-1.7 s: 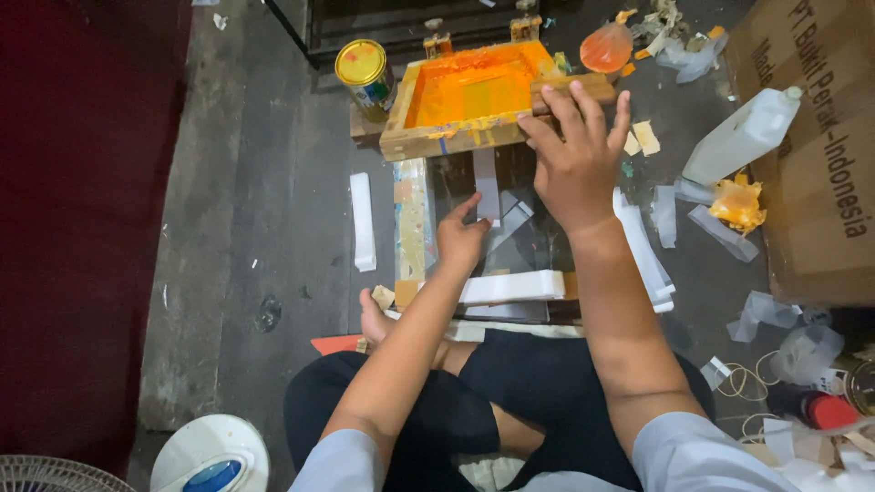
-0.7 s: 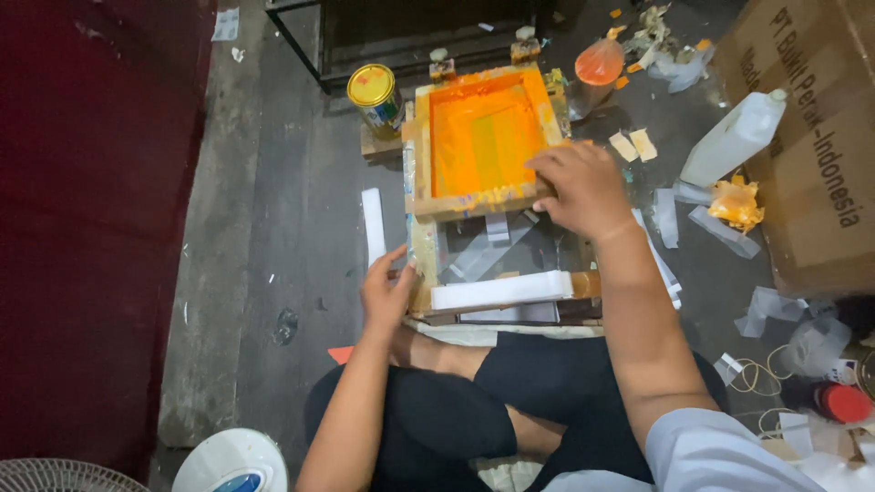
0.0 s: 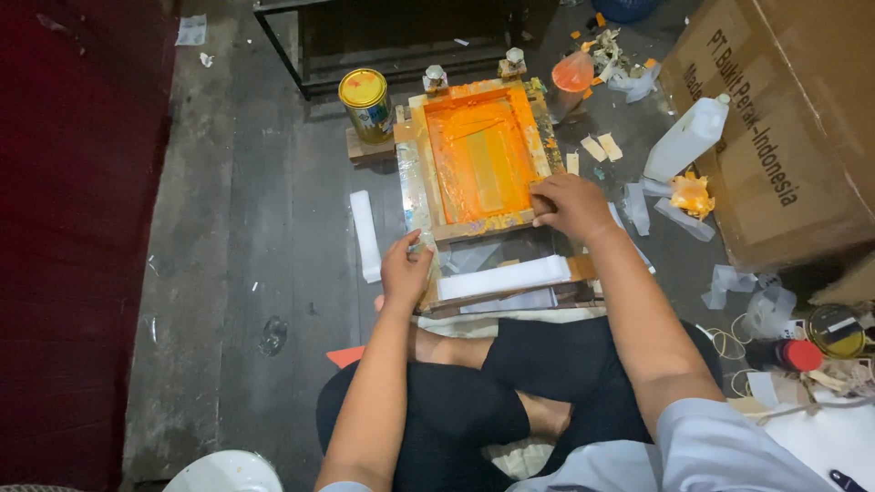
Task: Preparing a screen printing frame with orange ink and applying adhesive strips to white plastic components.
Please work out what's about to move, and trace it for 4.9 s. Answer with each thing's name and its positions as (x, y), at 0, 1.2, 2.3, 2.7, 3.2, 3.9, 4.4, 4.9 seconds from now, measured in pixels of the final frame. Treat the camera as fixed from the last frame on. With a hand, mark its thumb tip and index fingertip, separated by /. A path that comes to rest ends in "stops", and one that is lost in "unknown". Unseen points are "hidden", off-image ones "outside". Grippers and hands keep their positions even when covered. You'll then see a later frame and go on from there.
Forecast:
wooden squeegee: (558, 195) (483, 160) (482, 160) (488, 194) (470, 148) (479, 148) (482, 146) (487, 183)
right hand: (540, 221)/(533, 193) (473, 169)/(465, 165) (479, 179)/(464, 163) (490, 195)/(475, 203) (463, 162)/(457, 156) (475, 162)/(469, 158) (476, 173)/(467, 155) (482, 188)/(479, 191)

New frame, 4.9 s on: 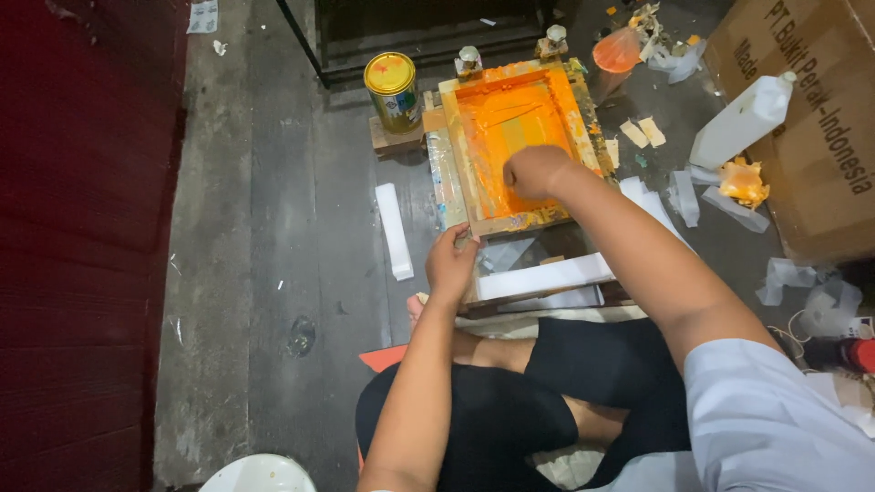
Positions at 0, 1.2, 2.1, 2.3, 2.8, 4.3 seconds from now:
wooden squeegee: (526, 178) (514, 120) (522, 168) (514, 128) (531, 210) (513, 130)
right hand: (522, 183)/(516, 186) (503, 135)/(503, 127) (516, 191)/(517, 181) (508, 147)/(504, 137) (515, 219)/(520, 204) (506, 140)/(499, 138)

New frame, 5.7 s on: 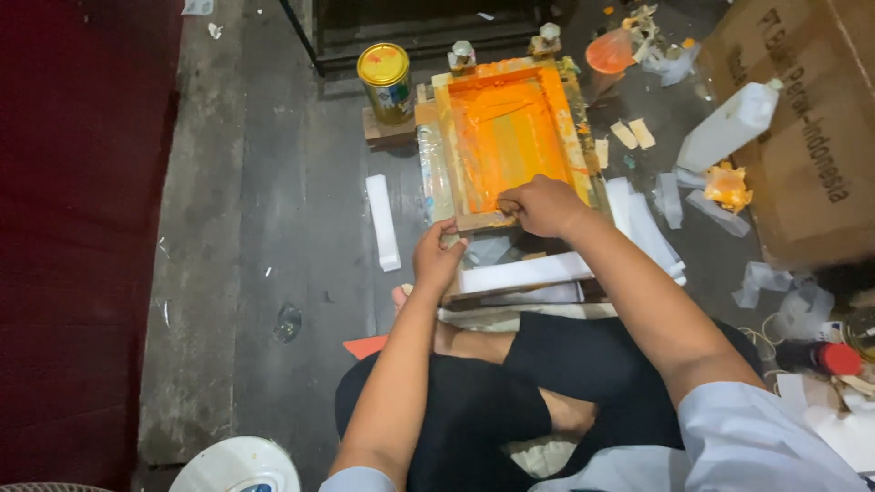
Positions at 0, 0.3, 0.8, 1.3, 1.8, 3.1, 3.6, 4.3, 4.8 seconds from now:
wooden screen printing frame with orange ink: (510, 142) (510, 142) (510, 142) (519, 138) (523, 121) (525, 112) (525, 111) (506, 133) (505, 140)
wooden squeegee: (526, 205) (586, 188) (586, 183) (587, 177) (597, 148) (617, 118) (616, 121) (588, 161) (578, 183)
translucent plastic strip: hidden hidden hidden hidden (543, 210) (543, 192) (564, 216) (522, 217) (516, 204)
left hand: (464, 242)/(456, 223) (467, 248)/(456, 221) (447, 247)/(461, 223) (457, 253)/(466, 225) (464, 255)/(461, 228) (520, 242)/(519, 228) (498, 255)/(502, 241) (455, 259)/(449, 247) (458, 256)/(453, 245)
right hand: (523, 215)/(513, 214) (583, 202)/(555, 178) (578, 212)/(566, 180) (571, 217)/(570, 177) (579, 191)/(582, 167) (601, 157)/(600, 131) (601, 163)/(599, 137) (564, 208)/(559, 167) (527, 232)/(527, 192)

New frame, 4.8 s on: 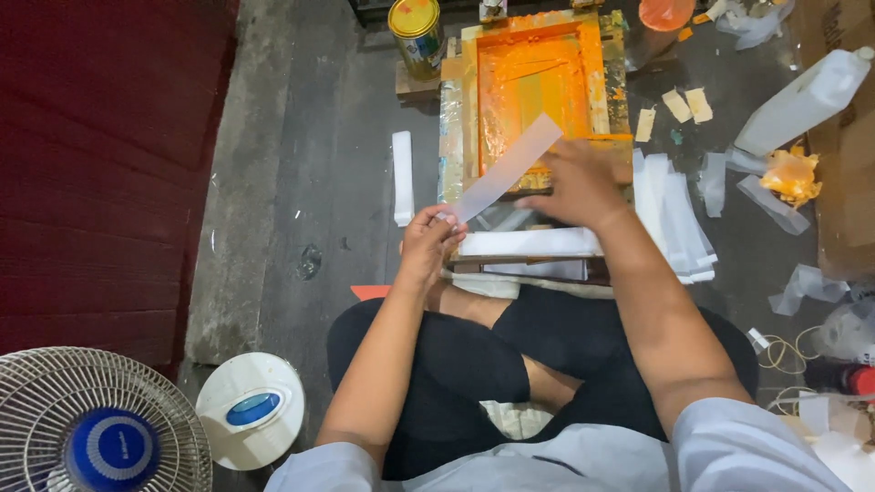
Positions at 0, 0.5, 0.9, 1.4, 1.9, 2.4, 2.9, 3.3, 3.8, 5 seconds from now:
translucent plastic strip: (506, 169) (506, 163) (516, 172) (518, 176) (514, 181) (510, 189) (508, 197) (504, 205) (429, 159) (399, 166)
left hand: (452, 218)/(450, 207) (465, 223)/(461, 212) (469, 227)/(465, 215) (468, 227)/(464, 215) (461, 226)/(457, 219) (459, 234)/(460, 214) (458, 237)/(454, 215) (453, 258)/(454, 233) (400, 216)/(401, 206) (392, 209)/(392, 200)
right hand: (524, 201)/(532, 160) (482, 193)/(484, 201) (531, 151)/(533, 159) (567, 136)/(567, 127) (567, 144)/(564, 136) (570, 156)/(569, 150) (571, 175)/(569, 157) (554, 173)/(549, 164) (447, 112)/(438, 104) (402, 142)/(392, 129)

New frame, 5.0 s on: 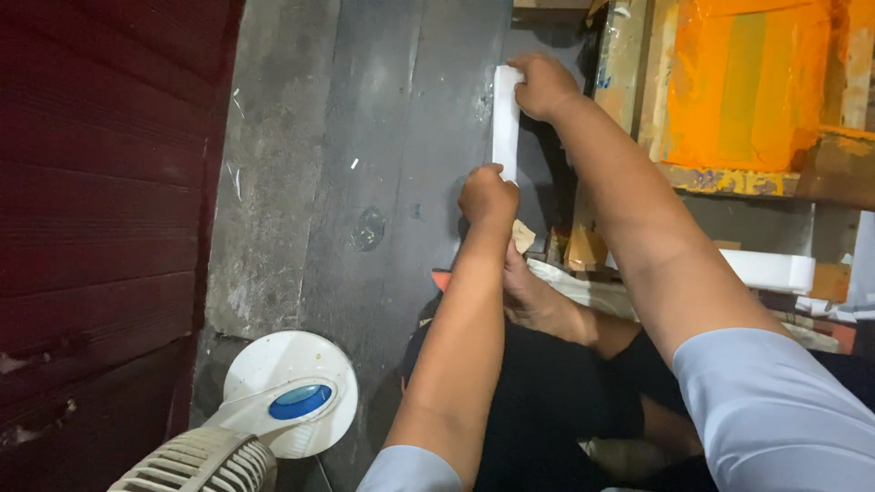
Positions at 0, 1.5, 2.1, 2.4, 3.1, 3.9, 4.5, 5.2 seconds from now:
translucent plastic strip: hidden hidden hidden hidden (745, 286) (740, 285) (789, 293) (783, 199)
left hand: (502, 186)/(499, 171) (539, 192)/(515, 172) (562, 196)/(529, 141) (627, 231)/(618, 179) (681, 307)/(685, 260) (684, 301)/(687, 265) (700, 307)/(715, 260) (744, 280)/(724, 209)
right hand: (527, 87)/(512, 65) (491, 116)/(491, 75) (570, 164)/(570, 97) (735, 246)/(771, 179) (806, 297)/(800, 265) (803, 302)/(801, 276) (869, 288)/(854, 278) (827, 242)/(825, 221)

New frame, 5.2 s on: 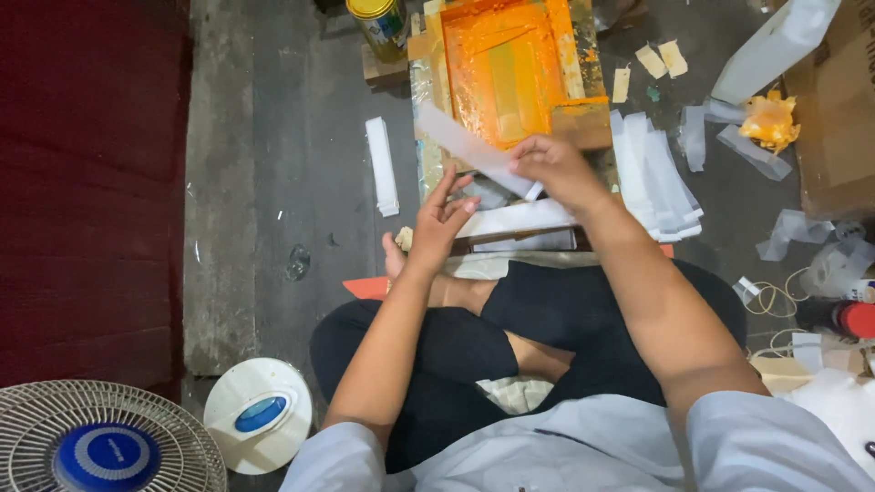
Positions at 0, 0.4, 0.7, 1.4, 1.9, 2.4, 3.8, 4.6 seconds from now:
translucent plastic strip: (476, 150) (470, 150) (479, 159) (502, 172) (507, 172) (509, 173) (520, 174) (516, 155)
left hand: (475, 206)/(453, 167) (480, 215)/(457, 172) (480, 221)/(464, 175) (491, 231)/(482, 183) (489, 233)/(486, 194) (487, 230)/(487, 205) (483, 224)/(482, 208) (476, 216)/(471, 191)
right hand: (513, 169)/(510, 156) (490, 203)/(490, 189) (490, 200)/(492, 189) (516, 160)/(518, 152) (525, 146)/(527, 141) (534, 132)/(536, 128) (562, 104)/(537, 104) (533, 134)/(528, 127)

